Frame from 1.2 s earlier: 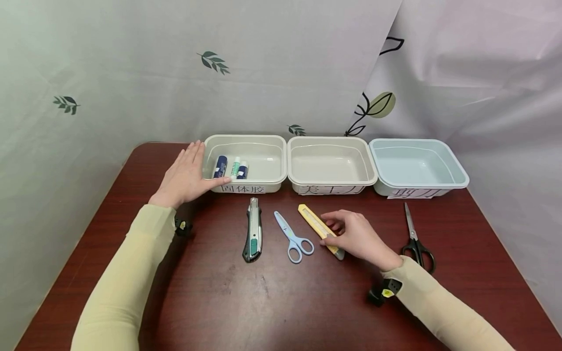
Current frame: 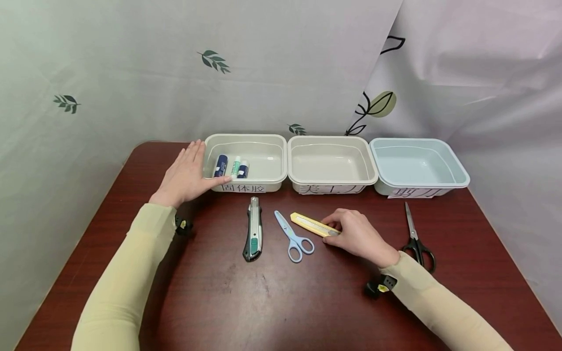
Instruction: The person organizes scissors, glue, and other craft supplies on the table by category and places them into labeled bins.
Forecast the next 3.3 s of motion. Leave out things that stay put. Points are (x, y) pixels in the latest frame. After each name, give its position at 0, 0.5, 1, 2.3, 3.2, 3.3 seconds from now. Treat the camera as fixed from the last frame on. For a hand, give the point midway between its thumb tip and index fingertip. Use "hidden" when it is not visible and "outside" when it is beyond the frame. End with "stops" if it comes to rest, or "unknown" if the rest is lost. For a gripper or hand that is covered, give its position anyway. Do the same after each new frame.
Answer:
yellow utility knife: (319, 228) (318, 228) (321, 220) (342, 151) (341, 135) (339, 136)
right hand: (320, 234) (322, 234) (323, 227) (344, 159) (342, 139) (341, 138)

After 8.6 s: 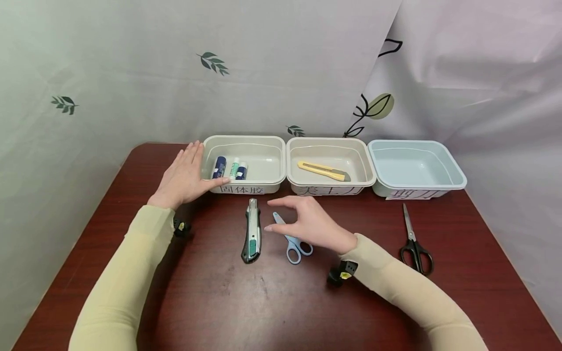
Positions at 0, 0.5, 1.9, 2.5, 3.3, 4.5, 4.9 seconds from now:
green and silver utility knife: (252, 231) (252, 231) (237, 240) (237, 239) (235, 239) (250, 229) (261, 220)
right hand: (263, 217) (251, 237) (236, 250) (241, 246) (240, 246) (256, 230) (268, 223)

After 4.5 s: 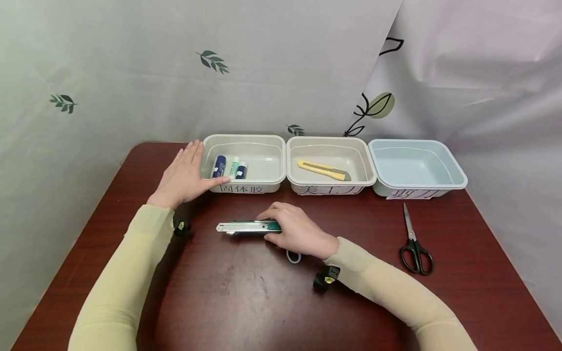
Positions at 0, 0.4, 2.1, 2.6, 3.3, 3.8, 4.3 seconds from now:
green and silver utility knife: (249, 228) (261, 220) (318, 159) (328, 154) (327, 157) (326, 161) (325, 162)
right hand: (256, 230) (268, 223) (323, 164) (334, 160) stops

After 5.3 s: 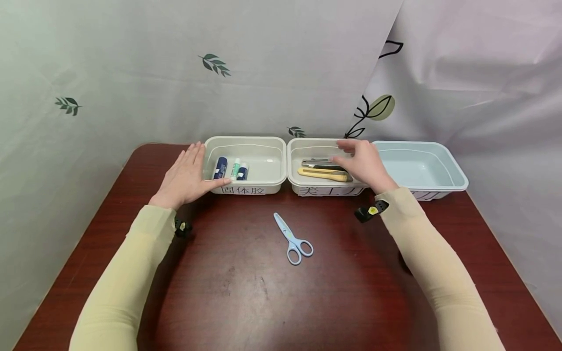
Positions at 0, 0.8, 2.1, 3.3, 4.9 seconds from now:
light blue scissors: (292, 240) (292, 240) (292, 240) (292, 240) (299, 229)
right hand: (331, 150) (327, 161) (304, 207) (289, 245) (306, 239)

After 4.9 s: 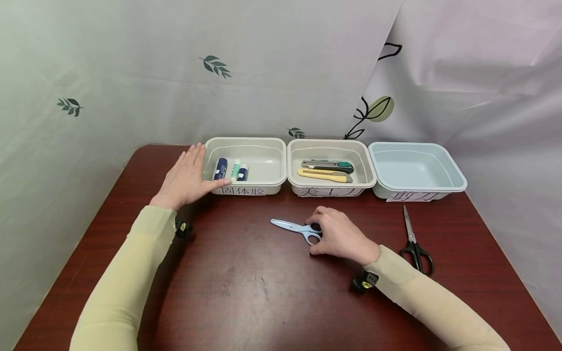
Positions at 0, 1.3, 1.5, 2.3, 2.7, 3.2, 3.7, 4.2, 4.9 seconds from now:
light blue scissors: (299, 229) (338, 174) (353, 166) (401, 152) (409, 156) (404, 175) stops
right hand: (305, 239) (345, 185) (359, 177) (405, 162) (416, 166) (417, 162) (420, 156) (421, 156) (421, 164)

